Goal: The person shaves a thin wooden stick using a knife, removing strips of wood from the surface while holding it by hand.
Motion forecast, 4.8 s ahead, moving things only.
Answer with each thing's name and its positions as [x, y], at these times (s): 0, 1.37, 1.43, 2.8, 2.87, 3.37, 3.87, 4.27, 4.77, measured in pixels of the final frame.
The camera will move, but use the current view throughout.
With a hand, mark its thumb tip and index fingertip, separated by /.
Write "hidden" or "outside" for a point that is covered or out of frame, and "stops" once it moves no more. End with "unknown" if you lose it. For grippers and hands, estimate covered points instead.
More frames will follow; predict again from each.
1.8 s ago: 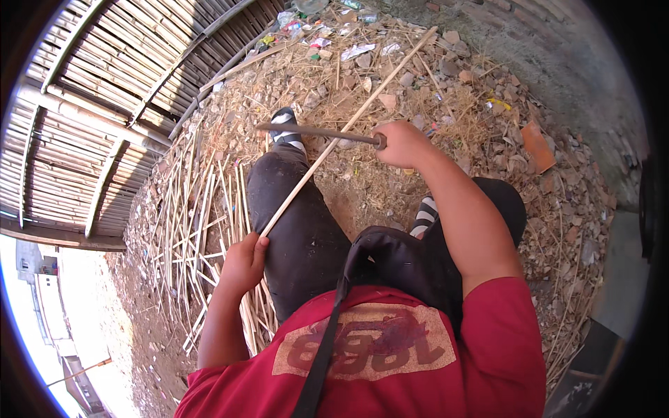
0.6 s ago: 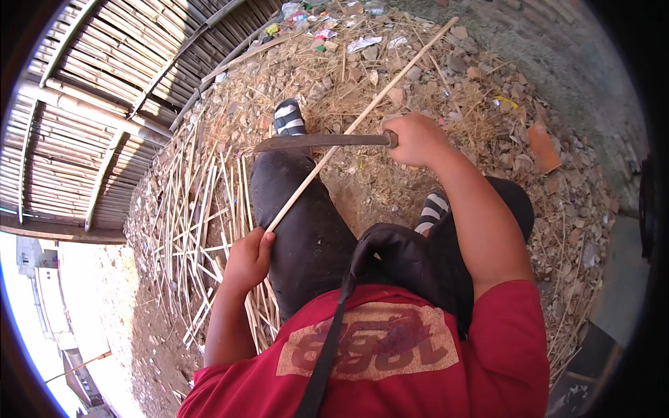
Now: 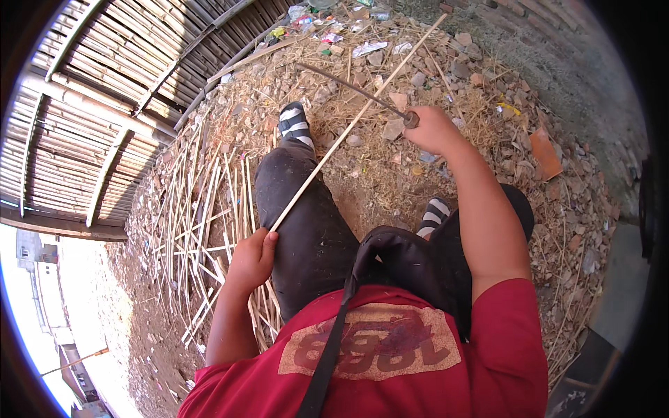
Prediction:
thin bamboo stick: [349, 129] [333, 110] [327, 103] outside outside [352, 9] [316, 148] [320, 154] [332, 143]
long knife with wooden handle: [366, 94] [390, 62] [375, 75] [533, 36] [533, 38] [450, 24] [337, 122] [363, 95] [344, 120]
left hand: [274, 233]/[265, 247] [233, 146]/[204, 150] [235, 131]/[205, 131] [438, 100]/[433, 102] [433, 87]/[428, 90] [287, 116]/[281, 136] [258, 250]/[256, 263] [261, 243]/[256, 256] [255, 238]/[247, 252]
right hand: [405, 137]/[407, 133] [418, 115]/[423, 105] [410, 123]/[413, 110] [483, 58]/[480, 61] [487, 55]/[483, 56] [440, 79]/[449, 89] [380, 144]/[388, 136] [397, 143]/[401, 138] [392, 146]/[392, 139]

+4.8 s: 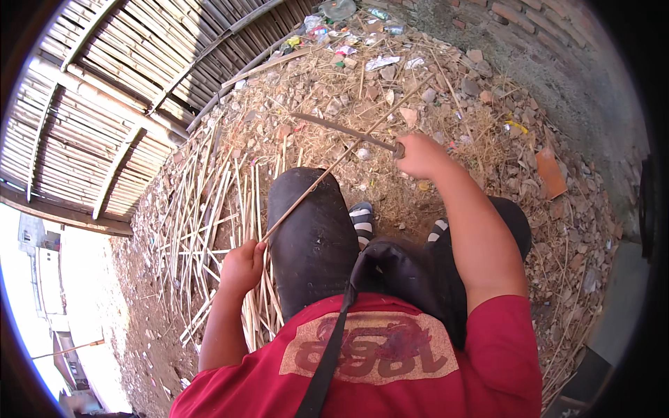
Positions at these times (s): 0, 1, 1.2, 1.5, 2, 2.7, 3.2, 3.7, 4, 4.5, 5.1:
thin bamboo stick: [344, 156] [343, 161] [338, 155] [340, 160] [348, 157] [340, 179] [333, 189] [349, 160] [348, 157] [349, 167] [324, 154]
long knife with wooden handle: [358, 134] [334, 173] [348, 137] [364, 121] [360, 136] [368, 135] [363, 141] [354, 155] [353, 150] [342, 167] [357, 131]
left hand: [263, 243]/[254, 256] [270, 251]/[263, 263] [272, 251]/[264, 263] [272, 252]/[264, 263] [270, 250]/[262, 263] [270, 247]/[264, 247] [274, 242]/[268, 230] [272, 245]/[265, 256] stops
right hand: [402, 162]/[403, 155] [388, 179]/[389, 172] [400, 169]/[402, 162] [403, 161]/[402, 158] [402, 170]/[402, 160] [410, 169]/[417, 156] [412, 170]/[411, 157] [402, 178]/[405, 162] [403, 179]/[405, 164] [398, 182]/[397, 169] [406, 167]/[410, 154]

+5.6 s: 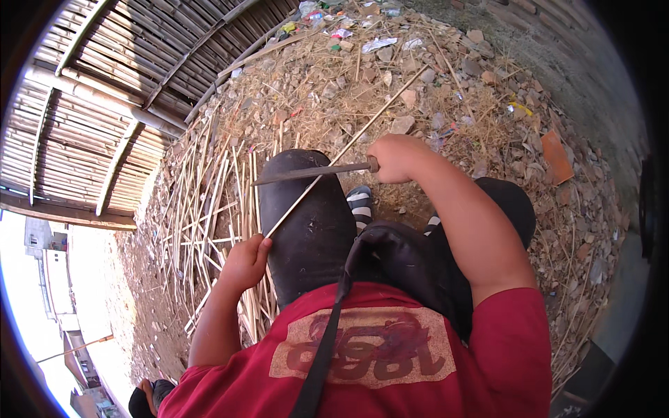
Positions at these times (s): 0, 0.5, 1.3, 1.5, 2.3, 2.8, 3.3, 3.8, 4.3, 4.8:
thin bamboo stick: [338, 158] [332, 151] [339, 146] [335, 153] [345, 156] [338, 153] [330, 141] stops
long knife with wooden handle: [326, 170] [350, 121] [371, 107] [345, 133] [343, 151] [374, 107] [387, 83] [399, 77] [353, 109] [337, 138]
left hand: [267, 239]/[261, 251] [270, 241]/[263, 250] [272, 240]/[264, 249] [268, 242]/[260, 250] [260, 237]/[249, 244] [255, 234]/[246, 243] [255, 233]/[247, 243] [245, 237]/[238, 247] [255, 237]/[242, 246] [257, 240]/[241, 247]
right hand: [388, 170]/[386, 161] [397, 153]/[396, 147] [407, 153]/[412, 145] [397, 156]/[397, 147] [402, 160]/[401, 148] [414, 144]/[412, 136] [407, 140]/[410, 134] [413, 134]/[417, 129] [401, 144]/[400, 137] [394, 150]/[393, 141]

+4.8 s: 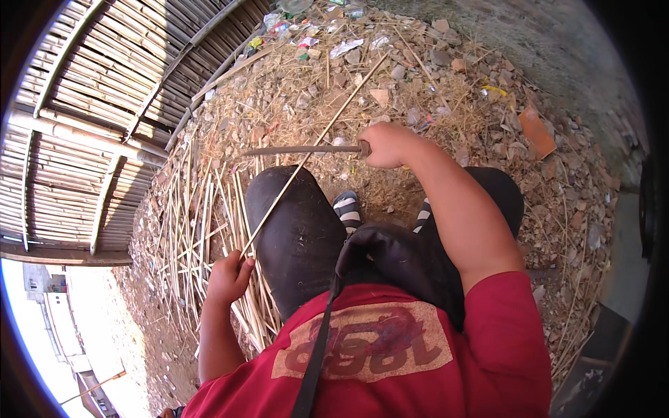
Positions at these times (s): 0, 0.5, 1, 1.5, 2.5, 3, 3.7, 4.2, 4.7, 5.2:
thin bamboo stick: [307, 156] [305, 154] [315, 147] [309, 161] [328, 146] [310, 179] [326, 137] [319, 145] [323, 139] [313, 144]
long knife with wooden handle: [318, 149] [320, 148] [337, 125] [335, 131] [332, 126] [340, 123] [332, 118] [304, 167] [333, 134] [324, 120]
left hand: [253, 260]/[238, 268] [255, 256]/[240, 265] [262, 233]/[252, 243] [260, 228]/[255, 237] [257, 231]/[251, 247] [256, 236]/[249, 249] [256, 241]/[255, 253] [254, 240]/[254, 252] [250, 245]/[249, 258] [242, 244]/[242, 258]
right hand: [376, 154]/[374, 145] [378, 156]/[372, 149] [389, 149]/[388, 138] [385, 151]/[384, 142] [378, 156]/[378, 144] [382, 152]/[383, 148] [381, 149]/[379, 143] [369, 163]/[363, 154] [383, 155]/[379, 149] [378, 148]/[377, 143]

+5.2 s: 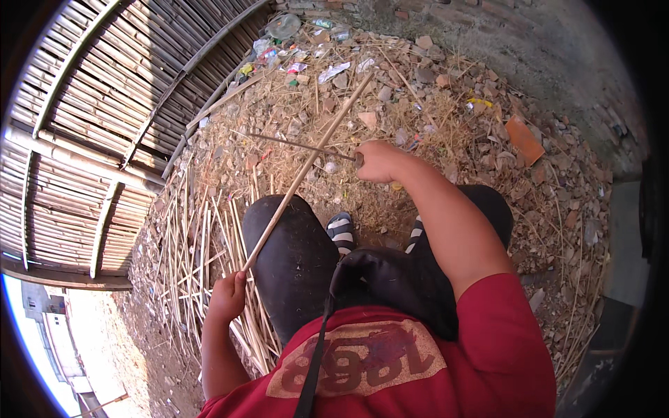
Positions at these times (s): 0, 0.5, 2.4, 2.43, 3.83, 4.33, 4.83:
thin bamboo stick: [304, 171] [304, 171] [301, 175] [299, 175] [293, 172] [287, 190] [285, 207]
long knife with wooden handle: [314, 148] [323, 150] [308, 172] [319, 153] [301, 152] [304, 165] [298, 173]
left hand: [241, 270]/[241, 283] [239, 269]/[236, 283] [230, 272]/[229, 289] [231, 271]/[230, 288] [248, 258]/[248, 275] [257, 254]/[252, 271] [258, 253]/[250, 268]
right hand: [367, 173]/[365, 167] [376, 171]/[375, 163] [371, 167]/[368, 159] [375, 163]/[372, 157] [354, 177]/[352, 171] [355, 187]/[354, 181] [352, 185]/[349, 180]

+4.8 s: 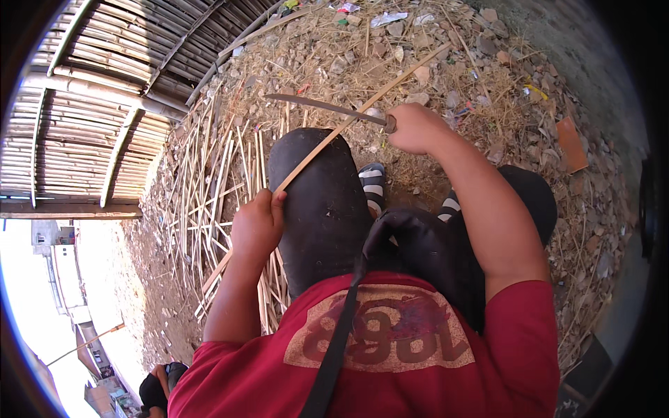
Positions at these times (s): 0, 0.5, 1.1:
thin bamboo stick: [322, 145] [349, 114] [367, 39]
long knife with wooden handle: [342, 110] [376, 79] [353, 59]
left hand: [282, 192]/[270, 208] [272, 193]/[263, 210] [295, 154]/[297, 162]
right hand: [401, 135]/[398, 129] [421, 114]/[421, 107] [410, 92]/[420, 77]

